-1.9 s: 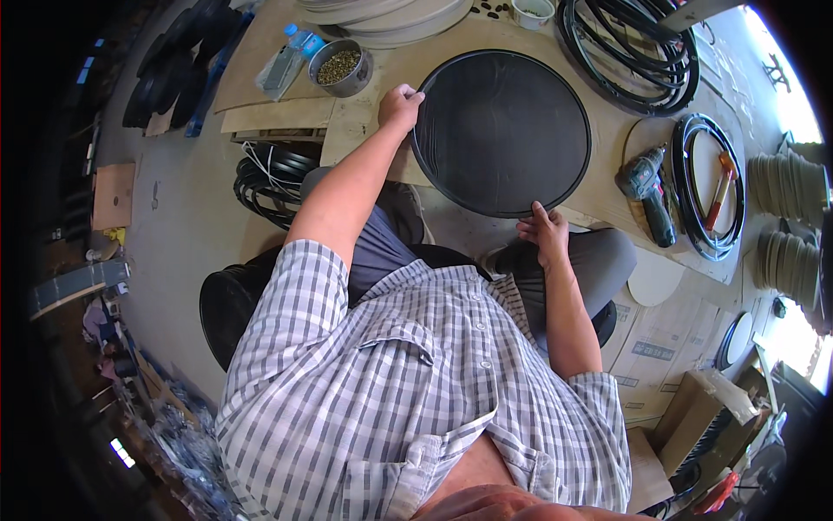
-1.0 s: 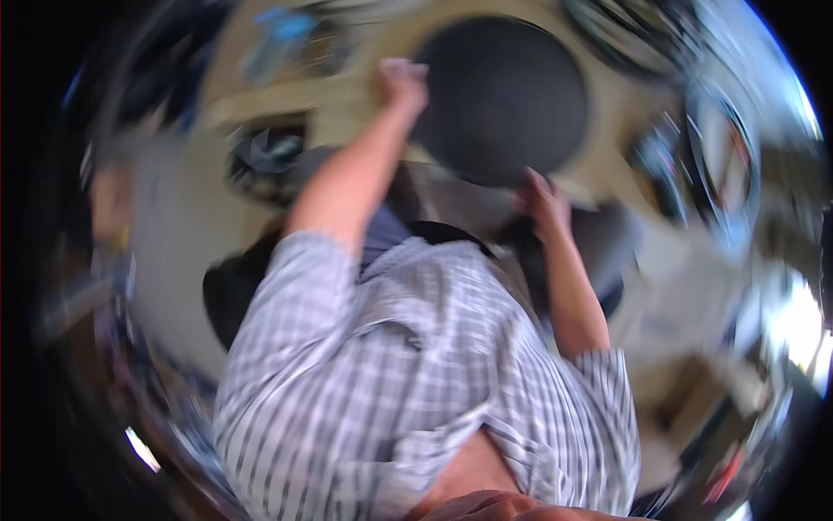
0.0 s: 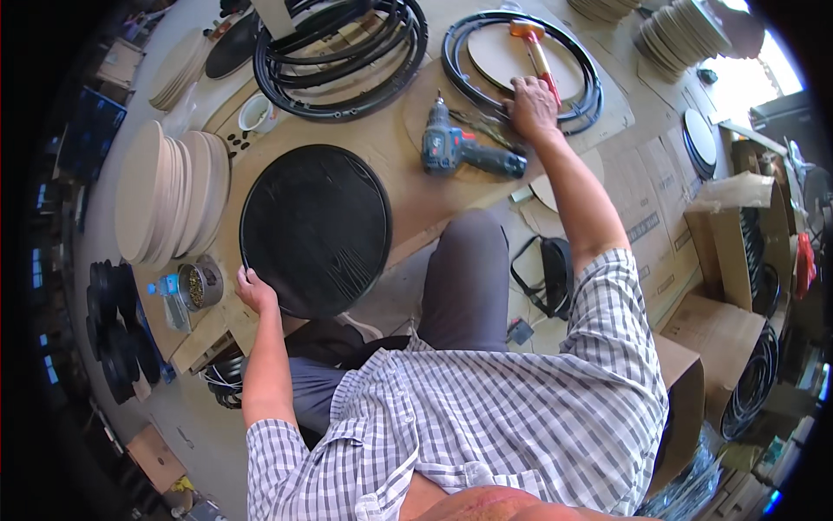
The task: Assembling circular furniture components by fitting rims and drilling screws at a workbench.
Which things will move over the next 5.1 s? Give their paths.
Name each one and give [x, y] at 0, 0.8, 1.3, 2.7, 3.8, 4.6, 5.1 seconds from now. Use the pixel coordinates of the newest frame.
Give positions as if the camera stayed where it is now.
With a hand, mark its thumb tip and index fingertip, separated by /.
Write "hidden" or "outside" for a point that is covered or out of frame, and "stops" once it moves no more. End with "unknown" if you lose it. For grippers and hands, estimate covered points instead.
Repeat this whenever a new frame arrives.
beige wooden disc with center hole: [523, 65] [507, 46] [503, 48] [311, 219] [306, 230] stops
left hand: [248, 267]/[242, 263] [249, 272]/[242, 270] [254, 270]/[242, 270] [302, 272]/[294, 274] [304, 293]/[283, 289] stops
right hand: [507, 102]/[515, 87] [534, 72]/[529, 63] [560, 29]/[545, 11] [350, 188]/[351, 150] [340, 183]/[321, 153] stops

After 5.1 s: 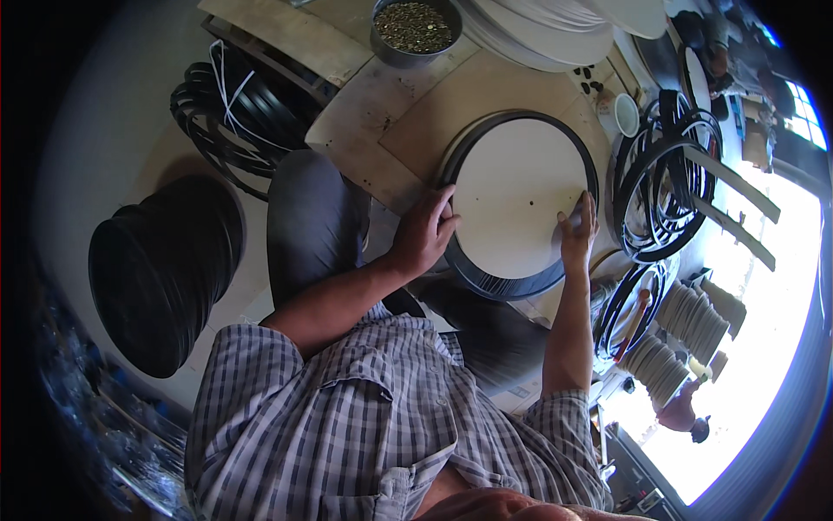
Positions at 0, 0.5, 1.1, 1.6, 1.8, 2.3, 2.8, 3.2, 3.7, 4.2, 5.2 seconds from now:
beige wooden disc with center hole: [523, 199] [525, 201] [519, 198] [530, 205] [527, 203] [524, 198] [520, 196] [523, 198] [526, 219] [526, 209] [537, 204]
orange mallet with wooden handle: [634, 322] [634, 322] [634, 322] [634, 322] [633, 314] [676, 316] [587, 165] [584, 173] [584, 208] [569, 197] [606, 243]
left hand: [456, 219]/[453, 188] [460, 229]/[458, 194] [497, 278]/[537, 244] [485, 265]/[533, 242] [480, 265]/[530, 240] [488, 269]/[531, 239] [492, 270]/[528, 238] [496, 273]/[529, 241] [497, 292]/[528, 262] [495, 217]/[515, 182] [509, 210]/[529, 173]
right hand: [559, 215]/[585, 193] [567, 216]/[589, 197] [547, 206]/[575, 192] [628, 294]/[643, 295] [616, 330]/[628, 336] [640, 324]/[638, 326] [563, 229]/[575, 225] [565, 228]/[574, 234] [551, 250]/[564, 251] [537, 245]/[555, 244] [565, 265]/[570, 267]

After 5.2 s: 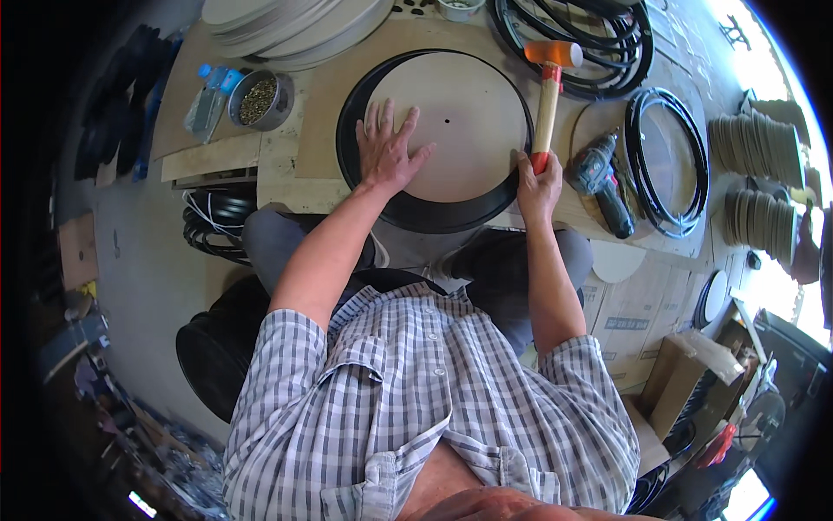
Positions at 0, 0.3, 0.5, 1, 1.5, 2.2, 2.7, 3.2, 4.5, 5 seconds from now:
round black tabletop with rim and beige underside: [436, 141] [436, 141] [436, 141] [436, 141] [436, 141] [436, 141] [436, 141] [436, 141] [421, 127] [422, 128]
beige wooden disc with center hole: [446, 124] [447, 122] [439, 120] [434, 119] [432, 127] [433, 127] [433, 126] [432, 126] stops
orange mallet with wooden handle: [548, 104] [563, 128] [565, 126] [560, 119] [554, 116] [550, 116] [542, 179] [519, 181] [549, 150] [548, 151]
left hand: [428, 147]/[414, 108] [429, 146]/[415, 107] [422, 145]/[408, 105] [416, 144]/[404, 106] [416, 154]/[402, 120] unknown
right hand: [521, 154]/[535, 152] [531, 170]/[537, 172] [527, 167]/[532, 161] [522, 159]/[526, 150] [515, 159]/[522, 147] [511, 159]/[519, 161] [521, 222]/[539, 220] [513, 223]/[531, 224] [502, 172]/[504, 165] [496, 169]/[499, 165]

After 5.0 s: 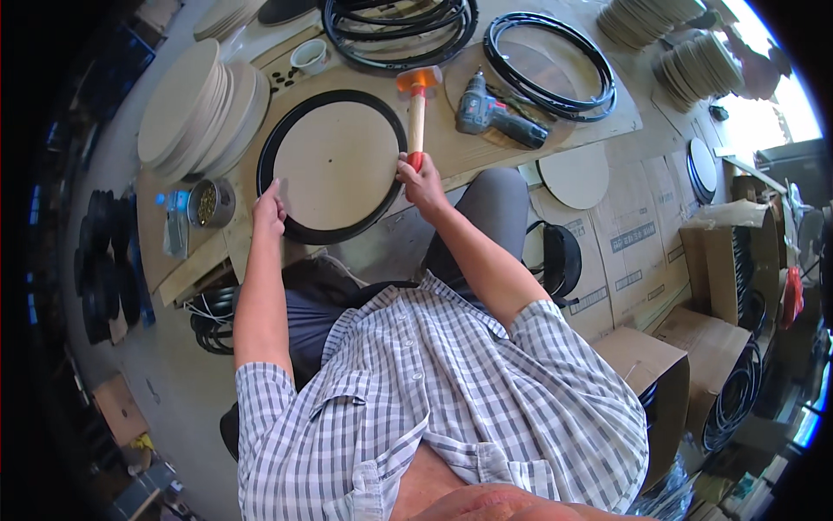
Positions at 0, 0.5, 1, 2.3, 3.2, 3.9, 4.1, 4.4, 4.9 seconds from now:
round black tabletop with rim and beige underside: [332, 167] [327, 165] [327, 163] [327, 163] [333, 167] [358, 169] [366, 158] [292, 152] [309, 243]
beige wooden disc with center hole: [333, 163] [330, 160] [327, 150] [532, 54] stops
orange mallet with wooden handle: [416, 117] [415, 118] [422, 118] [587, 104] stops
left hand: [277, 179]/[275, 193] [268, 175]/[277, 185] [266, 170]/[275, 169] [457, 86]/[460, 81] [285, 218]/[282, 231] [316, 225]/[313, 237] [328, 225]/[330, 231] [248, 238]/[277, 210] [256, 294]/[269, 275]
right hand: [399, 162]/[403, 158] [396, 160]/[402, 158] [401, 157]/[400, 152] [586, 153]/[573, 148] [411, 151]/[419, 153] [443, 156]/[450, 166] [445, 137]/[456, 145] [315, 161]/[314, 139] [385, 266]/[373, 237]

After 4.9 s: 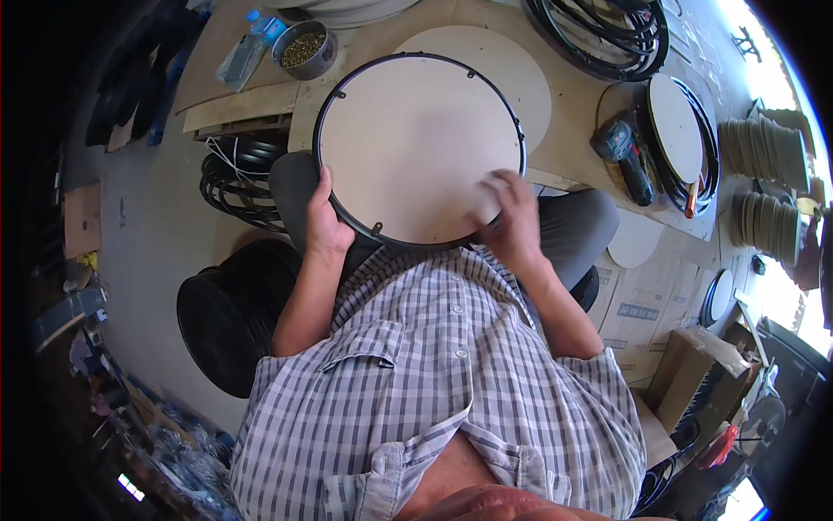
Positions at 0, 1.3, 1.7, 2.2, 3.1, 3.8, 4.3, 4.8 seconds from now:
round black tabletop with rim and beige underside: [419, 151] [446, 119] [468, 101] stops
teal cordless drill: [620, 148] [620, 148] [620, 148] [620, 148] [611, 156] [628, 246] [615, 242] [587, 237]
left hand: [322, 167]/[345, 154] [358, 130]/[361, 127] [387, 113]/[371, 104] [379, 110]/[365, 103] [292, 56]/[290, 59] [292, 25]/[296, 24] [356, 74]/[360, 78] [421, 127]/[427, 125]
right hand: [478, 219]/[488, 187] [527, 161]/[525, 168] [541, 144]/[541, 152] [539, 149]/[548, 147] [613, 176]/[628, 159] [600, 241]/[604, 230] [585, 247]/[583, 229] [558, 250]/[555, 233]

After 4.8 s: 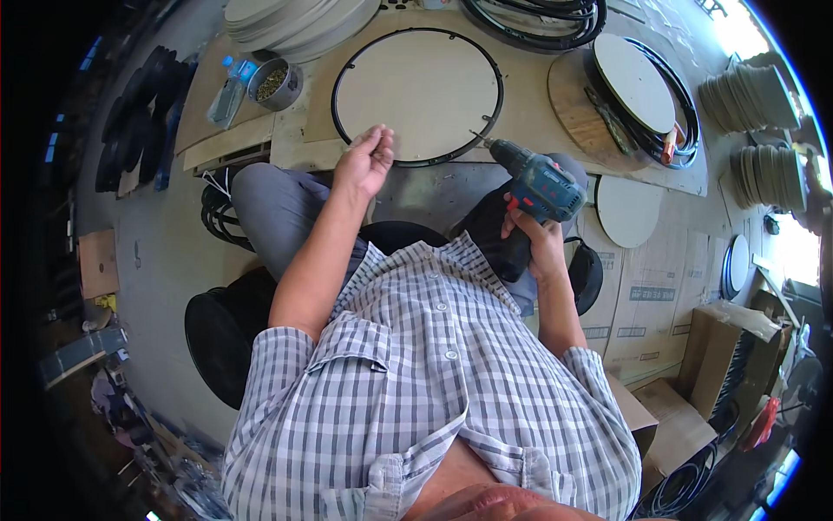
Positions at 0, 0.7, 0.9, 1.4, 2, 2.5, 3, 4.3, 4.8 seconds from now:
teal cordless drill: [540, 190] [501, 183] [488, 178] [479, 174] [485, 175] [507, 162] [547, 127] [540, 106] [546, 148]
small brass screw: hidden [430, 141] [424, 142] [417, 144] [419, 141] [421, 129] [489, 115] [490, 120] [481, 117]
left hand: [373, 130]/[378, 127] [410, 136]/[414, 127] [401, 136]/[406, 128] [402, 136]/[409, 130] [403, 137]/[410, 140] [417, 124]/[419, 129] [386, 102]/[377, 80] [385, 103]/[374, 79] [373, 103]/[368, 89]
right hand: [513, 210]/[509, 196] [475, 212]/[475, 195] [464, 207]/[464, 191] [458, 204]/[459, 190] [462, 206]/[463, 192] [490, 193]/[491, 181] [537, 156]/[545, 166] [548, 134]/[560, 131] [524, 169]/[528, 163]

